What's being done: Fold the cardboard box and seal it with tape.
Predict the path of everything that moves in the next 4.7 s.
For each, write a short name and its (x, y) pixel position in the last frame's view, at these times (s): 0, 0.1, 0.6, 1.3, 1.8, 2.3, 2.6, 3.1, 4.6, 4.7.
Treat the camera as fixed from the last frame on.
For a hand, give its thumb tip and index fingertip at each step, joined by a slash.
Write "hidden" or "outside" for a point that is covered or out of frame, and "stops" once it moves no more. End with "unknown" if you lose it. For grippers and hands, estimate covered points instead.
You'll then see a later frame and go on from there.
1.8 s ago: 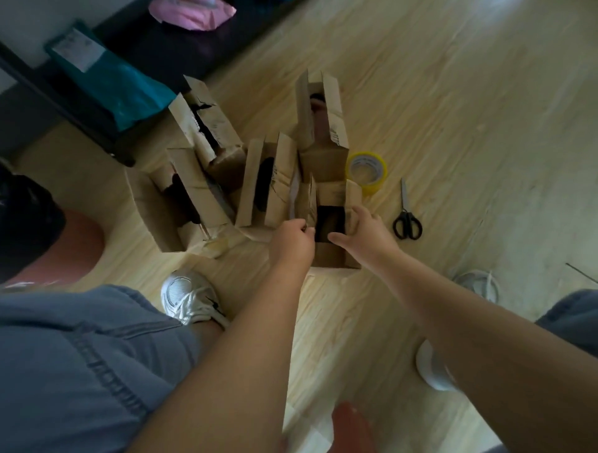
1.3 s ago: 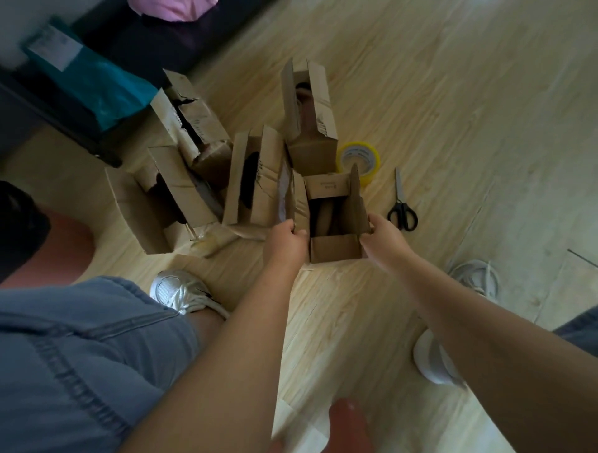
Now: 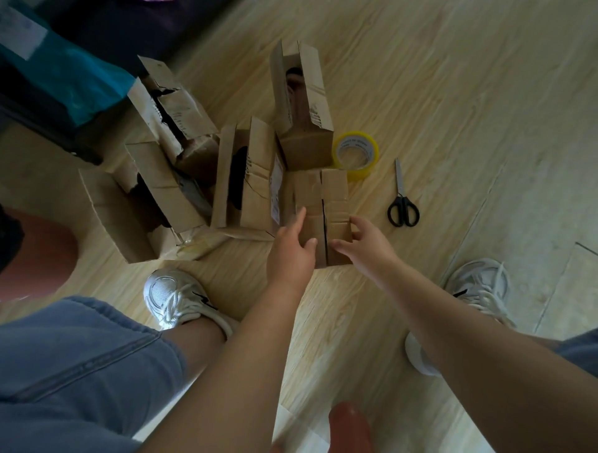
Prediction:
small cardboard box with white label: (322, 217) (317, 217) (324, 223) (334, 196) (316, 180) (345, 182) (322, 193) (327, 196) (331, 220) (326, 223)
left hand: (313, 235)/(301, 203) (312, 238)/(291, 201) (313, 228)/(314, 242) (304, 215)/(301, 220) (306, 199)/(309, 202) (316, 198)/(310, 204) (318, 168)/(293, 185) (315, 193)/(314, 191) (310, 194)/(297, 203) (305, 196)/(294, 205)
right hand: (331, 240)/(341, 217) (330, 244)/(339, 212) (330, 254)/(336, 204) (344, 238)/(374, 164) (347, 209)/(358, 155) (381, 207)/(374, 166) (334, 221)/(360, 146) (354, 203)/(347, 180) (349, 218)/(355, 208) (346, 223)/(351, 210)

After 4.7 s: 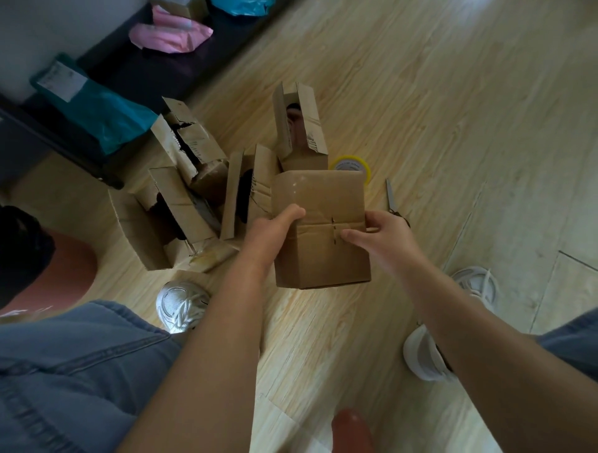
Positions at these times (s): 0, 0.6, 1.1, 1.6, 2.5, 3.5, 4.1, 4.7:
small cardboard box with white label: (321, 229) (327, 226) (321, 239) (334, 229) (336, 217) (341, 258) stops
yellow tape roll: (351, 167) (351, 167) (351, 167) (351, 167) (344, 154) (393, 154) (359, 224) (342, 211)
left hand: (303, 207)/(294, 216) (323, 213)/(297, 216) (329, 224)/(282, 223) (323, 242)/(313, 209) (329, 236)/(322, 210) (333, 188)/(332, 174) (350, 203)/(330, 157) (334, 197)/(315, 155)
right hand: (340, 231)/(344, 220) (343, 225)/(349, 216) (339, 240)/(335, 229) (342, 239)/(348, 216) (354, 192)/(348, 175) (391, 153)/(386, 149) (362, 182)/(348, 180) (348, 227)/(342, 206)

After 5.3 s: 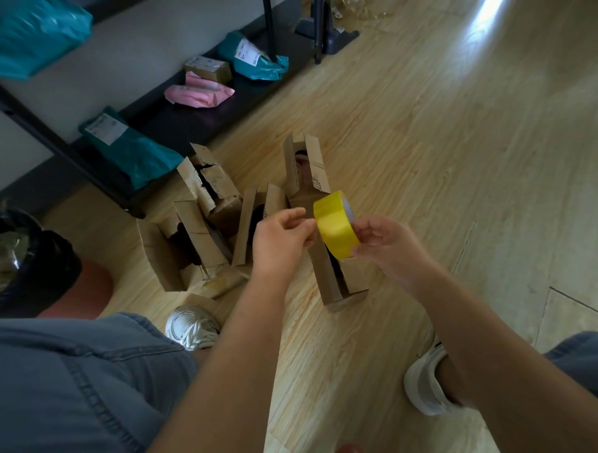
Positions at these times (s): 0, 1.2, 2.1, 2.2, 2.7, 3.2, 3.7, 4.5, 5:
yellow tape roll: (336, 225) (333, 230) (338, 230) (344, 234) (325, 229) (331, 240) (329, 234) (324, 232) (333, 228)
left hand: (313, 221)/(305, 212) (325, 218)/(314, 205) (337, 215)/(326, 197) (351, 226)/(329, 201) (301, 197)/(314, 221) (330, 210)/(327, 232) (306, 199)/(328, 235) (304, 200)/(322, 235) (348, 214)/(337, 218)
right hand: (351, 253)/(345, 234) (353, 250)/(341, 232) (352, 238)/(338, 226) (357, 233)/(340, 227) (353, 242)/(333, 235) (336, 225)/(327, 230) (336, 231)/(329, 234) (336, 232)/(328, 230) (355, 234)/(339, 234)

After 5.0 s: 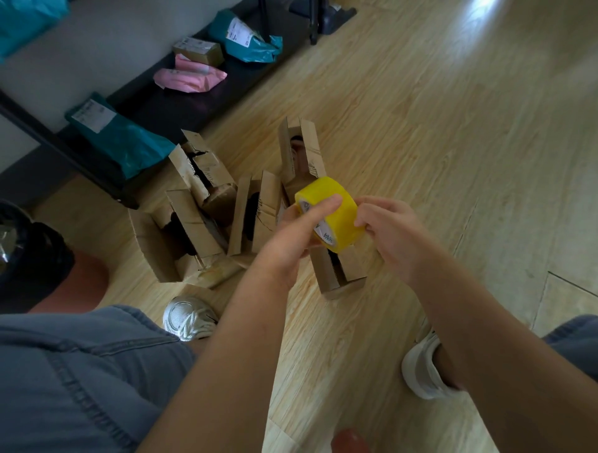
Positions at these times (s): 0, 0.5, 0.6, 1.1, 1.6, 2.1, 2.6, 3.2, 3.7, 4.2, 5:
yellow tape roll: (329, 215) (328, 216) (327, 217) (332, 220) (343, 221) (342, 219) (342, 219) (340, 218) (349, 223) (359, 227) (362, 236)
left hand: (344, 200)/(333, 204) (313, 184)/(321, 206) (312, 184)/(323, 212) (303, 194)/(301, 209) (349, 206)/(330, 192) (326, 202)/(321, 190) (342, 194)/(327, 181) (316, 194)/(318, 211) (322, 199)/(330, 201) (324, 217)/(337, 207) (336, 224)/(344, 222)
right hand: (352, 221)/(335, 221) (349, 227)/(324, 212) (350, 230)/(324, 211) (354, 224)/(335, 212) (353, 218)/(335, 206) (349, 217)/(333, 200) (353, 211)/(338, 203) (345, 201)/(333, 208) (358, 198)/(362, 220) (368, 198)/(371, 211) (368, 205)/(380, 219)

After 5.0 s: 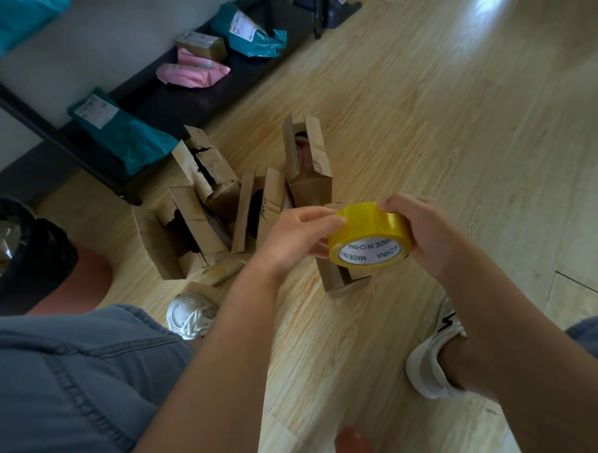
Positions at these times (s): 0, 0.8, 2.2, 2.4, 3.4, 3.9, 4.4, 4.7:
yellow tape roll: (369, 234) (353, 218) (334, 221) (343, 218) (367, 236) (377, 246) (390, 247) (386, 245)
left hand: (342, 222)/(350, 221) (320, 196)/(343, 226) (326, 179)/(323, 198) (327, 182)/(325, 197) (342, 226)/(348, 221) (375, 243)/(363, 254) (379, 243)/(382, 252) (377, 239)/(382, 246)
right hand: (375, 204)/(387, 218) (370, 195)/(367, 205) (344, 225)/(329, 219) (353, 214)/(338, 208) (375, 198)/(365, 207) (379, 191)/(366, 210) (397, 186)/(381, 203) (400, 184)/(383, 200)

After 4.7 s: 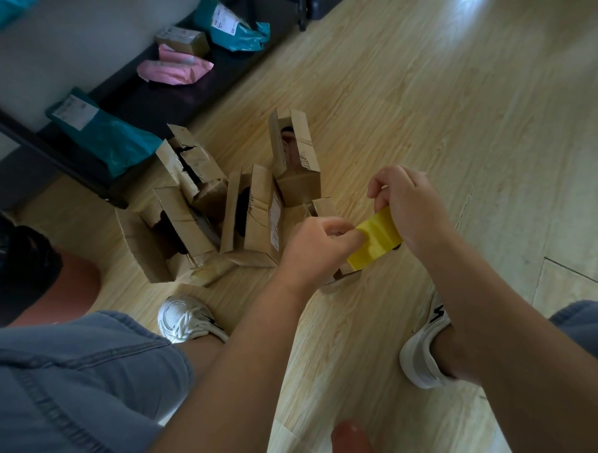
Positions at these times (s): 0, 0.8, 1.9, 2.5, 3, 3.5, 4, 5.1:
yellow tape roll: (373, 239) (371, 234) (366, 228) (365, 229) (363, 232) (362, 222) (330, 211) (333, 217)
left hand: (362, 234)/(369, 240) (368, 234)/(369, 233) (365, 232)/(367, 220) (364, 230)/(368, 223) (359, 235)/(364, 222) (342, 237)/(350, 229) (320, 216)/(327, 212) (308, 216)/(307, 217)
right hand: (385, 176)/(368, 194) (393, 179)/(377, 192) (399, 178)/(379, 189) (399, 180)/(379, 190) (398, 181)/(378, 194) (396, 173)/(392, 168) (333, 225)/(335, 213) (325, 233)/(324, 217)

